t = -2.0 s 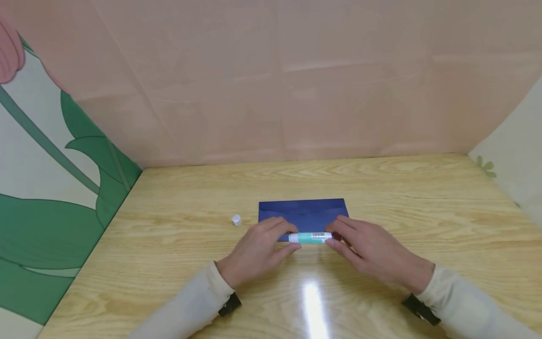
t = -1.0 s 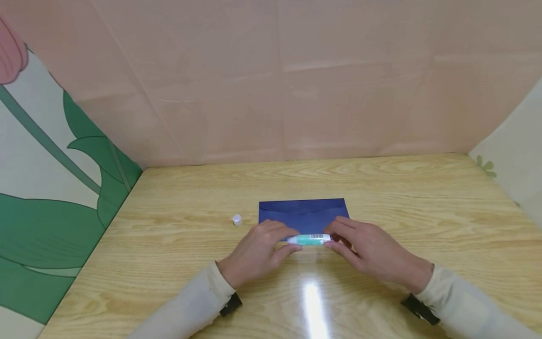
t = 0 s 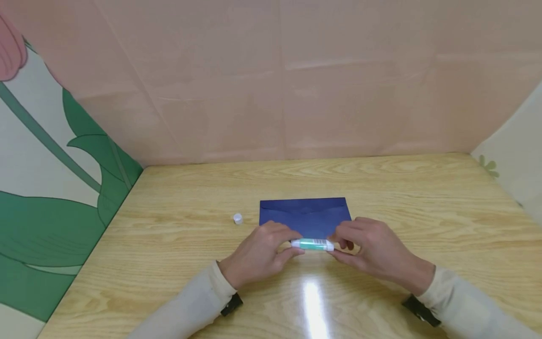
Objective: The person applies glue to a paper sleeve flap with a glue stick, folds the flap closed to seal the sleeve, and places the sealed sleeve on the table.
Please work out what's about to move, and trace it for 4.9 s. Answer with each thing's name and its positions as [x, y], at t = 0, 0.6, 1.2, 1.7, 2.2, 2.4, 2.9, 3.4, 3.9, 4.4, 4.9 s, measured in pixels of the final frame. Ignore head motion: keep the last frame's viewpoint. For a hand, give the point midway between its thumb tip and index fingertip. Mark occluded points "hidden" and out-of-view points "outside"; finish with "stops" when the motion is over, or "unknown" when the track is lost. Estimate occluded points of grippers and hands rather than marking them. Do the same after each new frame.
right hand: [347, 252] [336, 247] [336, 247] [337, 247] [336, 249] [336, 249] [337, 249] [335, 243] stops

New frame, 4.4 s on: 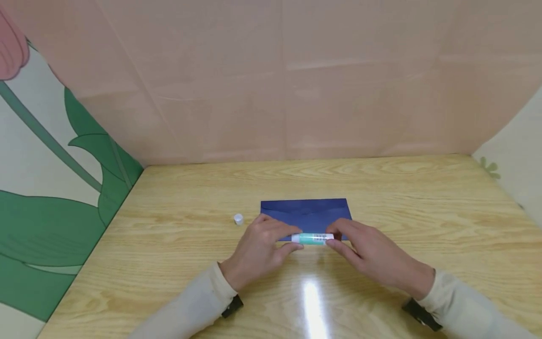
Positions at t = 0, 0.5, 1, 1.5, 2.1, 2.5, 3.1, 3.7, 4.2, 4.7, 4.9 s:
teal and white glue stick: [313, 239] [313, 240] [313, 240] [318, 245] [320, 246] [322, 246] [321, 247] [322, 249] [325, 245] [325, 239] [325, 240]
left hand: [312, 242] [312, 243] [314, 244] [318, 248] [319, 252] [289, 223] [253, 217] [252, 220] [261, 215] [282, 225] [287, 232]
right hand: [338, 243] [338, 245] [337, 246] [330, 248] [330, 250] [332, 250] [331, 251] [332, 253] [335, 248] [335, 242] [335, 242]

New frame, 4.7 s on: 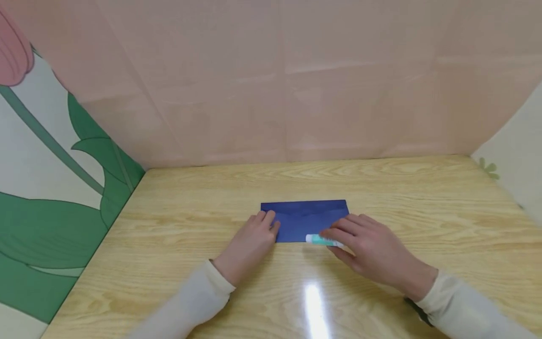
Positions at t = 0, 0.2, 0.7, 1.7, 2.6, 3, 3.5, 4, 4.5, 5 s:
small white glue cap: hidden hidden [288, 235] [300, 236] [304, 240] [306, 239] [303, 238] [300, 235] [300, 239] [299, 234]
left hand: [282, 226] [287, 233] [297, 236] [311, 241] [312, 244] [315, 244] [313, 239] [309, 236] stops

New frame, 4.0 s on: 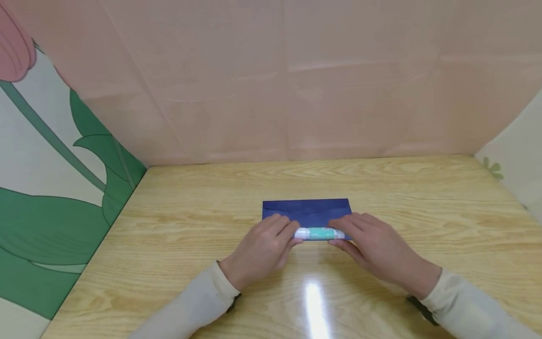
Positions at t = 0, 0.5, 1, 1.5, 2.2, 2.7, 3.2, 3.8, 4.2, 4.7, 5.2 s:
teal and white glue stick: [324, 234] [323, 237] [323, 233] [324, 235] [324, 243] [325, 245] [326, 245] [331, 233] [354, 220] [359, 215] [360, 219]
small white glue cap: [302, 234] [301, 237] [301, 232] [302, 234] [302, 243] [304, 245] [306, 245] [314, 229] [347, 214] [356, 207] [356, 206]
left hand: [310, 235] [311, 236] [311, 235] [311, 235] [309, 248] [313, 250] [315, 248] [308, 241] [302, 246] stops
right hand: [341, 235] [341, 237] [342, 236] [342, 238] [340, 248] [340, 252] [335, 247] [343, 237] [370, 222] stops

